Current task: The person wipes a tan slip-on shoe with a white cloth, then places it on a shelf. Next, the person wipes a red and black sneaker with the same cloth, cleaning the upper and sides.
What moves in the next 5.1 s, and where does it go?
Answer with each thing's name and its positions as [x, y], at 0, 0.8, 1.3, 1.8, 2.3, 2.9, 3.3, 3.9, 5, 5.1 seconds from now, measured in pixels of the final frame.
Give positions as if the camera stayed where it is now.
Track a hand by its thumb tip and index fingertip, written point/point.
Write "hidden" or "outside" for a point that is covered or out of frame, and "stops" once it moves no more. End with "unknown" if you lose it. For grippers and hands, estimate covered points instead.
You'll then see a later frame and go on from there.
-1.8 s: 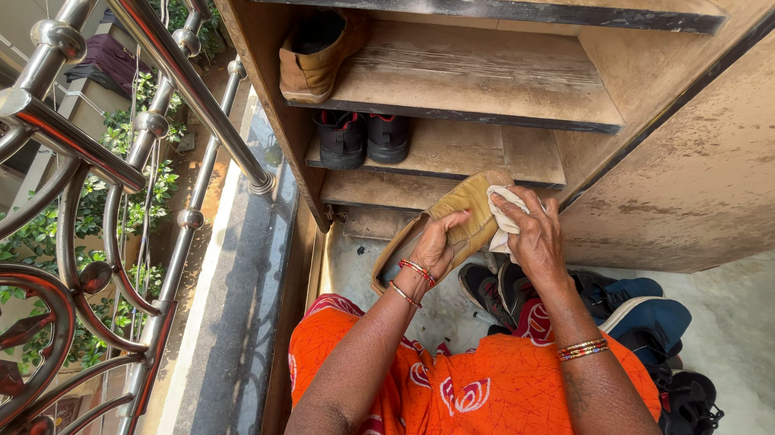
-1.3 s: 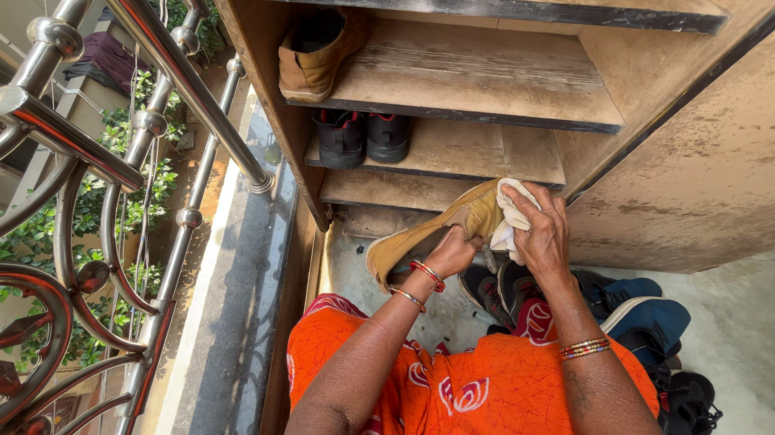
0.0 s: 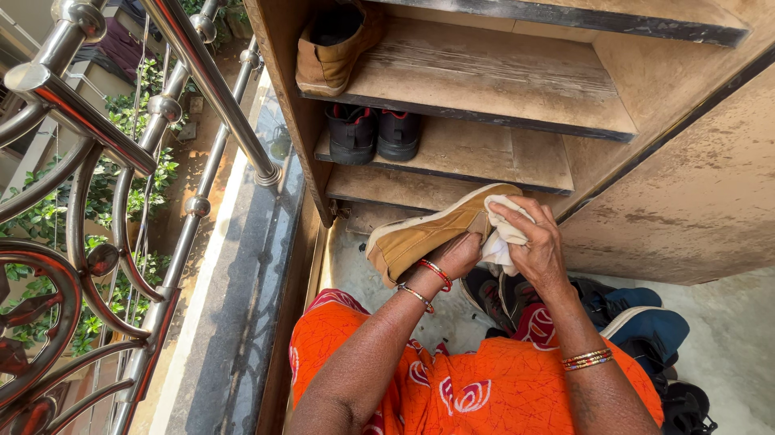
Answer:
tan slip-on shoe: [438, 230] [440, 236] [439, 242] [442, 246] [442, 244] [444, 247] [446, 250] [447, 250] stops
white cloth: [503, 228] [489, 245] [484, 247] [490, 240] [505, 228] [524, 219] [502, 227] [520, 219] [532, 216] [543, 218]
left hand: [475, 246]/[477, 243] [486, 238]/[486, 227] [484, 249]/[477, 234] [484, 256]/[480, 230] [484, 242]/[480, 226] [486, 252]/[482, 222] [488, 256]/[485, 230] [490, 254]/[488, 229] [464, 254]/[466, 225] [436, 245]/[453, 221]
right hand: [513, 235]/[492, 202] [488, 249]/[473, 229] [486, 254]/[468, 235] [488, 246]/[473, 225] [501, 231]/[488, 209] [527, 224]/[515, 193] [509, 234]/[488, 211] [526, 225]/[509, 199] [544, 221]/[523, 191] [553, 217]/[536, 188]

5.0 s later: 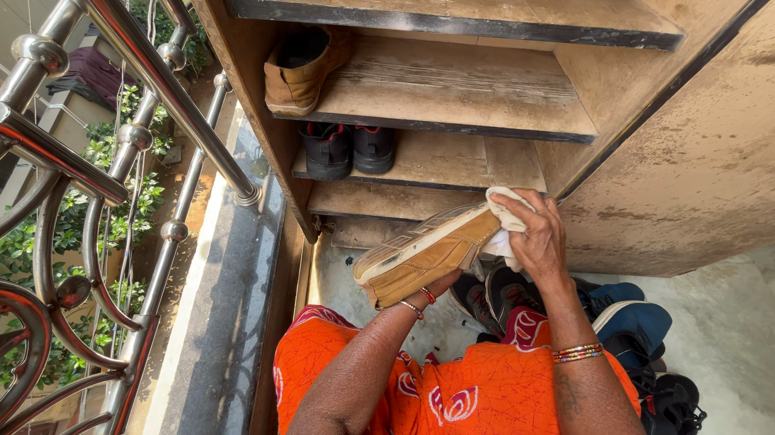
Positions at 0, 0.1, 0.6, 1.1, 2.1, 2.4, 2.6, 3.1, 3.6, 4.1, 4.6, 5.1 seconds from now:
tan slip-on shoe: [430, 251] [432, 251] [430, 249] [430, 246] [430, 244] [435, 235] [438, 232] [440, 233] [436, 220] [436, 231] [434, 251] [441, 278]
white cloth: [505, 219] [516, 220] [510, 218] [508, 217] [511, 216] [517, 220] [513, 215] [503, 212] [471, 231] [487, 220] [468, 263] [464, 313]
left hand: [449, 260]/[448, 231] [421, 252]/[436, 228] [413, 242]/[438, 223] [414, 234]/[439, 218] [439, 249]/[447, 227] [463, 245]/[462, 220] [461, 242]/[463, 221] [461, 235]/[466, 225] [439, 210]/[453, 205] [433, 218]/[448, 211] [427, 233]/[445, 225] [414, 248]/[454, 241]
right hand: [517, 223]/[495, 195] [526, 218]/[507, 192] [521, 219]/[502, 192] [511, 215]/[502, 190] [511, 212]/[504, 188] [517, 212]/[521, 178] [515, 215]/[510, 179] [515, 227]/[494, 194] [473, 240]/[457, 210] [492, 224]/[476, 192] [478, 272]/[457, 240] [474, 319]/[450, 287]

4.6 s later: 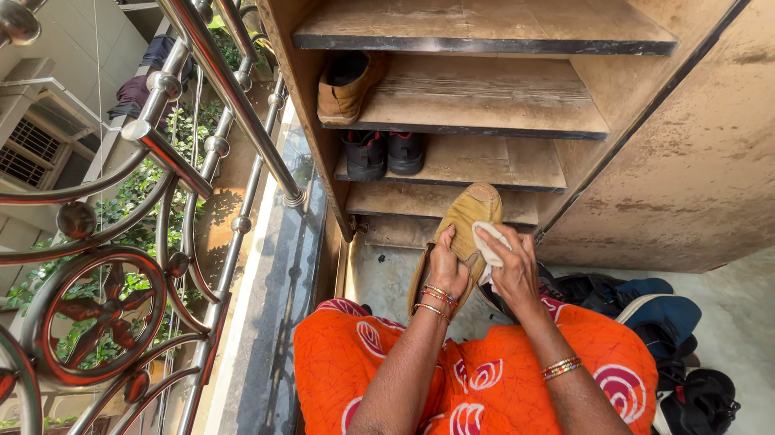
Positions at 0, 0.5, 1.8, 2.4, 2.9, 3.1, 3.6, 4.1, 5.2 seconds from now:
tan slip-on shoe: [458, 242] [465, 260] [468, 267] [467, 268] [462, 263] [465, 265] [470, 254] [456, 247] [458, 240]
white cloth: [488, 248] [485, 288] [485, 297] [519, 275] [521, 271] [525, 265] [489, 295] [486, 332] [483, 326]
left hand: [451, 226]/[467, 219] [442, 236]/[475, 231] [441, 245]/[483, 242] [489, 272]/[495, 260] [486, 269]/[488, 254] [490, 273]/[495, 261] [468, 248]/[475, 242] [450, 243]/[456, 230] [435, 309]/[397, 269]
right hand: [497, 256]/[478, 228] [494, 294]/[473, 267] [488, 305]/[470, 280] [528, 294]/[512, 256] [528, 288]/[515, 252] [530, 282]/[519, 247] [490, 302]/[481, 273] [480, 331]/[488, 281] [477, 295]/[475, 267]

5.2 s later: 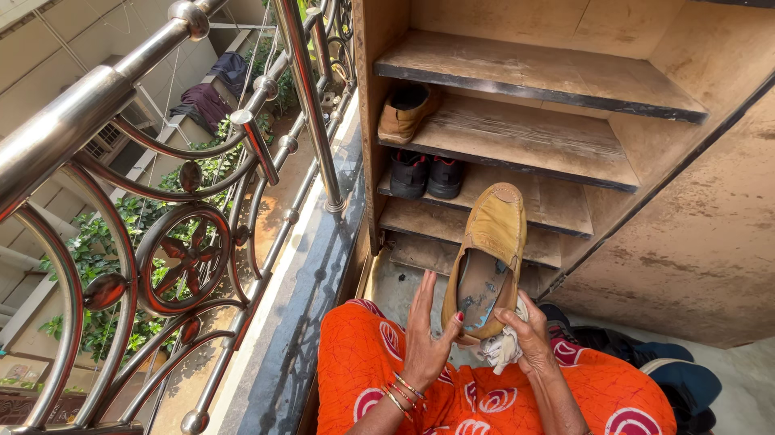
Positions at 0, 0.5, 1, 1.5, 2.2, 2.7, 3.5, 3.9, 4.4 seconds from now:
tan slip-on shoe: [487, 260] [478, 193] [456, 130] [442, 122] [440, 106] [437, 113] [444, 117] stops
white cloth: [503, 344] [497, 272] [471, 178] [455, 178] [449, 159] [442, 166] [452, 179] [497, 291] [602, 251]
left hand: [463, 315]/[431, 273] [461, 252]/[439, 219] [440, 152]/[430, 139] [436, 159]/[418, 141] [427, 136]/[415, 113] [406, 121]/[398, 120] [423, 135]/[408, 114] [463, 246]/[468, 246] [589, 257]/[588, 235]
right hand: [501, 312]/[500, 287] [495, 232]/[499, 214] [472, 140]/[480, 135] [451, 156]/[463, 136] [437, 135]/[451, 117] [437, 141]/[450, 114] [444, 168]/[451, 130] [490, 273]/[491, 255] [601, 248]/[617, 226]

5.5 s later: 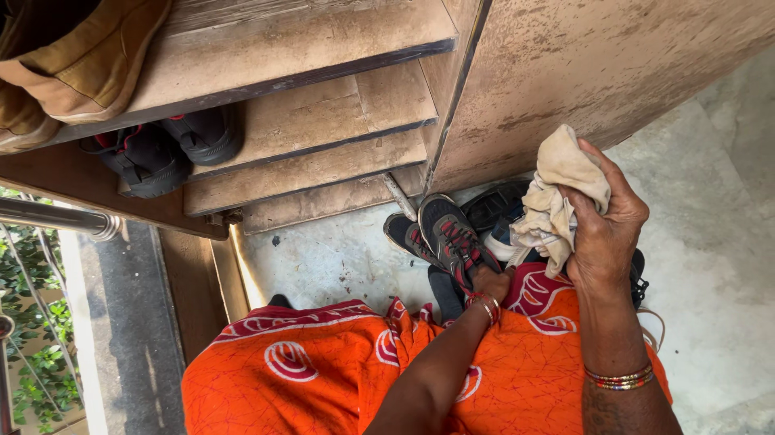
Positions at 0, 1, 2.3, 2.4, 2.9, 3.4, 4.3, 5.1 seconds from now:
white cloth: [557, 199] [483, 178] [442, 212] [430, 210] [411, 186] [367, 225] [353, 232] [355, 222]
red and black sneaker: [458, 245] [424, 228] [365, 188] [357, 179] [331, 185] [323, 180] [325, 181] [331, 182]
left hand: [511, 269]/[485, 266] [440, 244]/[434, 232] [359, 202]/[357, 172] [337, 193]/[339, 159] [376, 244]/[359, 210] [378, 246]/[360, 205] [377, 250]/[366, 215] [375, 248]/[365, 212]
right hand: [562, 188]/[581, 144] [480, 167]/[478, 129] [442, 194]/[437, 164] [432, 187]/[429, 159] [403, 179]/[404, 138] [384, 228]/[333, 214] [368, 231]/[327, 223] [374, 219]/[327, 202]

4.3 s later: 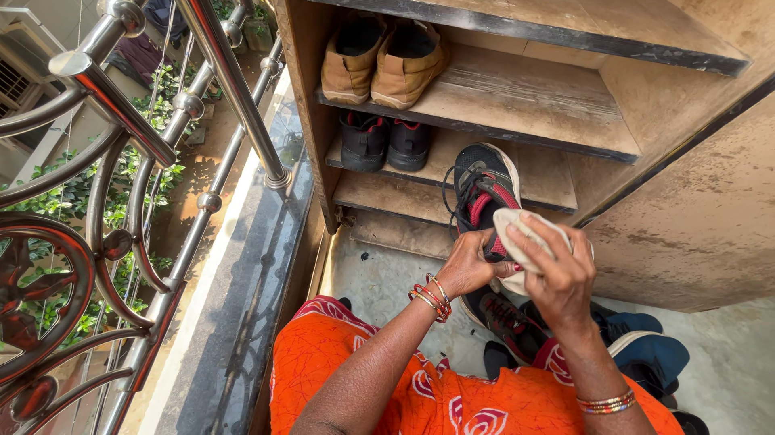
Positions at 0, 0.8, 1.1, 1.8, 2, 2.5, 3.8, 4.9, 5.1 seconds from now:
white cloth: [521, 244] [523, 238] [516, 246] [520, 248] [520, 248] [531, 249] [512, 251] [485, 256] [489, 239]
red and black sneaker: [488, 208] [488, 211] [487, 210] [485, 207] [482, 205] [485, 207] [475, 210] [463, 206] [458, 212]
left hand: [516, 272]/[510, 245] [510, 272]/[507, 244] [510, 273]/[506, 240] [511, 266]/[508, 238] [510, 260]/[512, 231] [507, 244]/[509, 228] [482, 251]/[485, 233] [459, 229]/[442, 209] [448, 234]/[436, 213]
right hand: [526, 250]/[510, 228] [534, 244]/[514, 214] [522, 255]/[503, 232] [523, 254]/[508, 233] [524, 254]/[509, 236] [542, 262]/[524, 242] [522, 251]/[504, 250] [485, 265]/[474, 258] [492, 235]/[483, 220]

